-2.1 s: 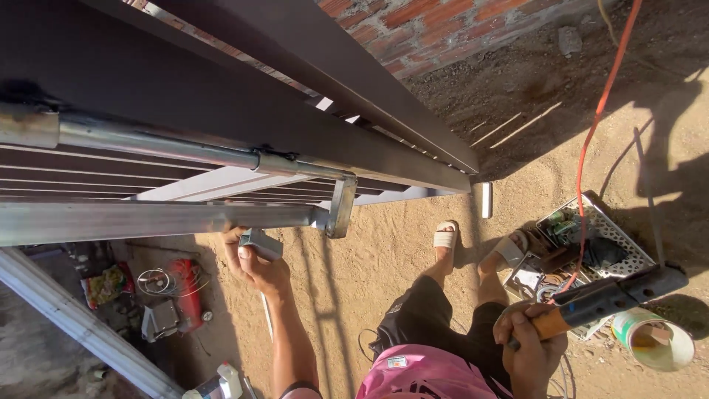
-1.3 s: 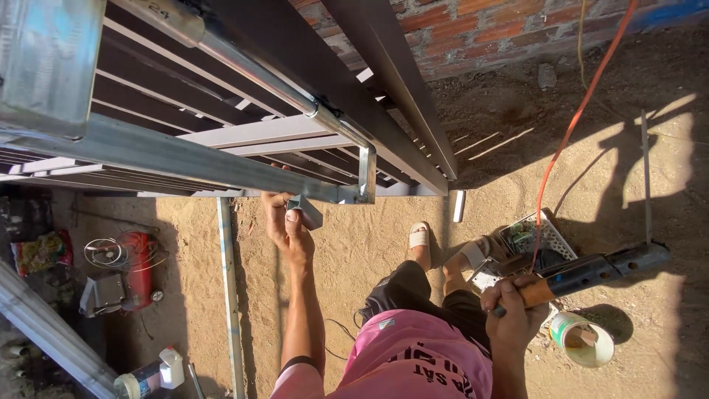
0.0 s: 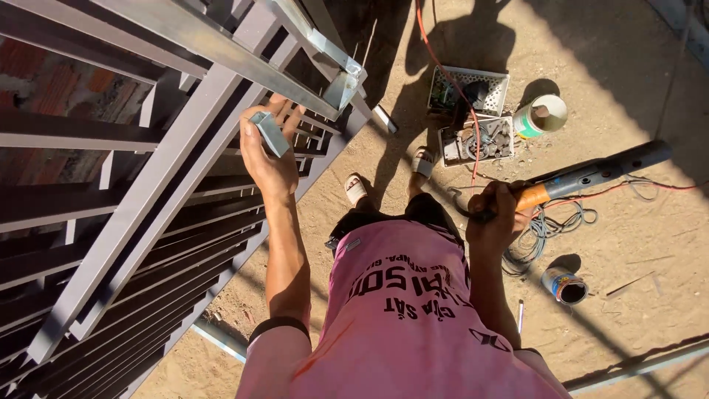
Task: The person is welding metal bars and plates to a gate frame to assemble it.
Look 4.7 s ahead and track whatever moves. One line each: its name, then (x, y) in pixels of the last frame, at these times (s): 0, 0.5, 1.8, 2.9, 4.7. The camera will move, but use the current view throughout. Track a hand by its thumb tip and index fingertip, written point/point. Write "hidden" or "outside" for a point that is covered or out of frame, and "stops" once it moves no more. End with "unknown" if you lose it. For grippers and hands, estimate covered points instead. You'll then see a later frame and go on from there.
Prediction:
welding electrode holder with orange handle: (576, 181) (583, 250) (566, 215) (561, 174) (518, 156)
hinged galvanized tube frame: (222, 50) (213, 64) (146, 24) outside hidden
left hand: (245, 127)/(268, 115) (235, 129)/(252, 121) (235, 122)/(256, 115) (237, 117)/(259, 110) (331, 64)/(340, 68)
right hand: (500, 185)/(511, 187) (521, 235)/(529, 247) (505, 213)/(514, 219) (488, 179)/(500, 184) (457, 180)/(459, 183)

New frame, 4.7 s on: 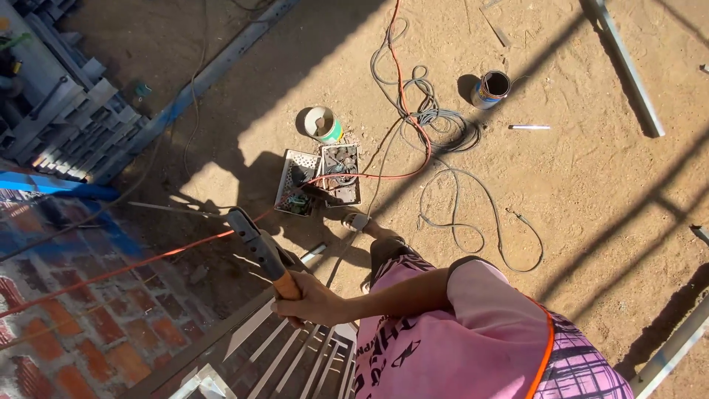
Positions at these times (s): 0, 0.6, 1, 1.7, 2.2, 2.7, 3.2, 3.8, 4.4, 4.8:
welding electrode holder with orange handle: (264, 255) (278, 228) (290, 221) (297, 216) (287, 221) (392, 172) (425, 157) (406, 79) (404, 113) (426, 120)
short galvanized tube piece: hidden outside outside outside outside outside outside outside (319, 302) (363, 197)
left hand: outside/(180, 395) outside outside outside outside outside outside outside (307, 313)/(311, 305) (352, 196)/(356, 197)
right hand: (272, 310)/(281, 302) (289, 283)/(295, 277) (298, 268)/(305, 265) (305, 262)/(310, 254) (301, 269)/(306, 261) (390, 210)/(395, 206) (425, 189)/(428, 183) (407, 110)/(408, 99) (414, 144)/(414, 135) (423, 149)/(424, 145)

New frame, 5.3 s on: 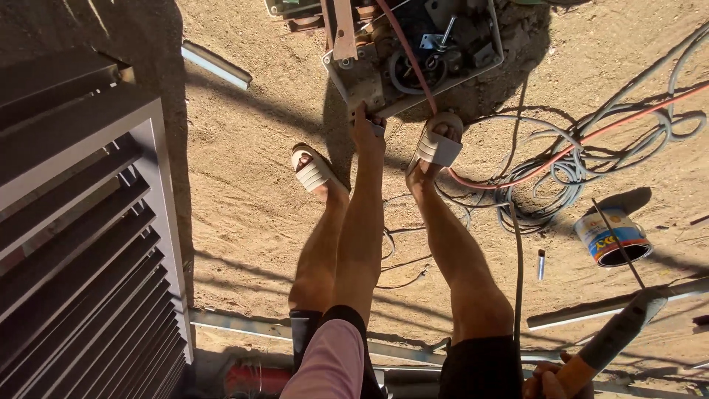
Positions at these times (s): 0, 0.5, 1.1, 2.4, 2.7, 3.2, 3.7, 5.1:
welding electrode holder with orange handle: (607, 341) outside hidden hidden hidden hidden hidden hidden
short galvanized tube piece: (378, 130) hidden hidden hidden hidden outside hidden hidden
square steel plate with four holes: (364, 88) outside outside outside outside outside outside outside
left hand: (364, 101)/(372, 109) outside outside outside outside outside outside outside

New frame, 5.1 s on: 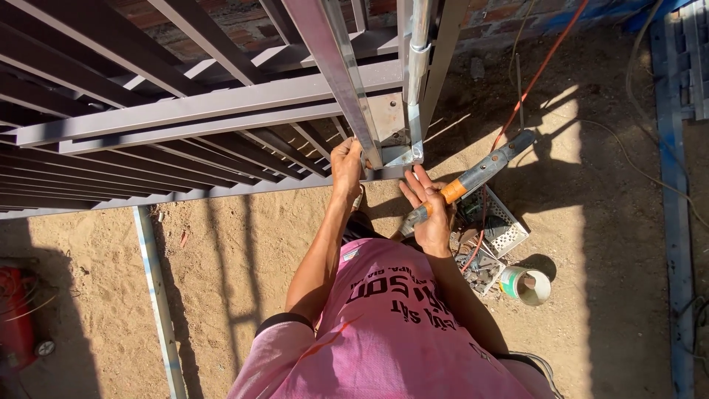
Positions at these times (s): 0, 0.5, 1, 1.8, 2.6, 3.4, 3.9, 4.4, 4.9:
welding electrode holder with orange handle: (476, 177) (520, 209) (547, 253) (524, 254) (493, 246) (484, 241) (475, 234) stops
hinged galvanized tube frame: (338, 72) (363, 106) stops
right hand: (425, 190)/(431, 190) (459, 215)/(464, 213) (506, 284)/(512, 273) (525, 314)/(545, 280) (504, 302)/(525, 269) (496, 298)/(513, 263) (489, 294)/(503, 257) stops

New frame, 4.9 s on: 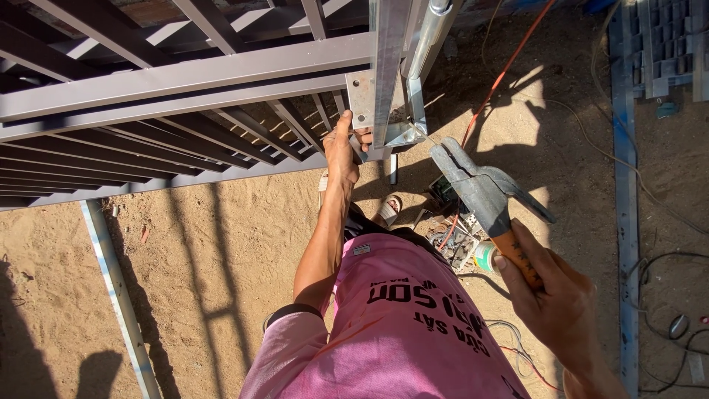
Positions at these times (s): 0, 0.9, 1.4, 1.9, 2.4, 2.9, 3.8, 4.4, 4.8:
welding electrode holder with orange handle: (487, 205) (488, 204) (494, 206) (488, 209) (488, 206) (504, 203) (510, 200) (517, 209) (530, 212)
square steel plate with four holes: (369, 99) (369, 98) (369, 98) (370, 98) (371, 97) (372, 95) (380, 97) stops
left hand: (348, 113)/(359, 114) (348, 114)/(359, 115) (349, 113)/(360, 115) (350, 114)/(361, 122) (356, 120)/(364, 129) (354, 123)/(356, 132) (352, 121)/(356, 129) (355, 118)/(359, 132) (353, 120)/(357, 134)
right hand: (500, 267)/(517, 226) (503, 268)/(520, 227) (508, 269)/(526, 233) (502, 271)/(518, 233) (501, 270)/(521, 232) (507, 264)/(533, 228) (511, 256)/(535, 224) (518, 263)/(544, 234) (526, 264)/(551, 236)

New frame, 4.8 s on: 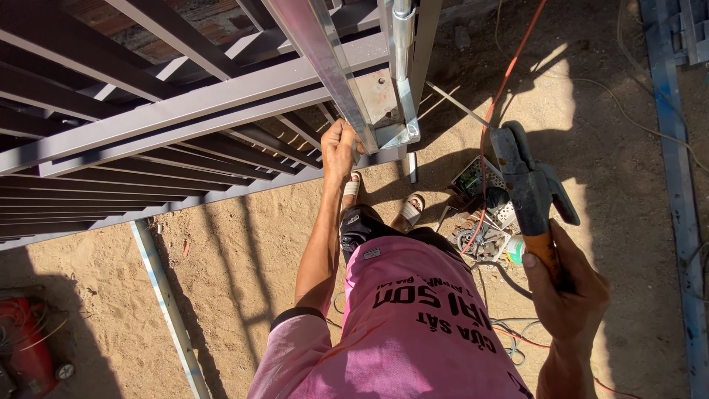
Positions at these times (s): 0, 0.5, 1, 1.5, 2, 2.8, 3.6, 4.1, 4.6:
welding electrode holder with orange handle: (532, 202) (471, 194) (436, 156) (434, 146) (444, 148) (528, 205) (537, 236) (595, 392) outside
short galvanized tube piece: hidden hidden (364, 155) hidden hidden (349, 150) (310, 154) (387, 167) hidden
square steel plate with four holes: (377, 98) (376, 96) (359, 95) (357, 96) (352, 96) (359, 96) (320, 95) (396, 104) hidden
left hand: (350, 125)/(355, 138) (351, 124)/(354, 136) (354, 120)/(355, 137) (352, 119)/(354, 138) (351, 117)/(351, 140) (343, 123)/(356, 126) (294, 122)/(292, 117) (407, 132)/(401, 124) unknown
right hand: (531, 257)/(556, 226) (481, 245)/(498, 216) (442, 211)/(457, 173) (435, 204)/(452, 166) (453, 210)/(472, 171) (517, 253)/(537, 219) (526, 260)/(520, 262) (577, 396)/(562, 393) outside

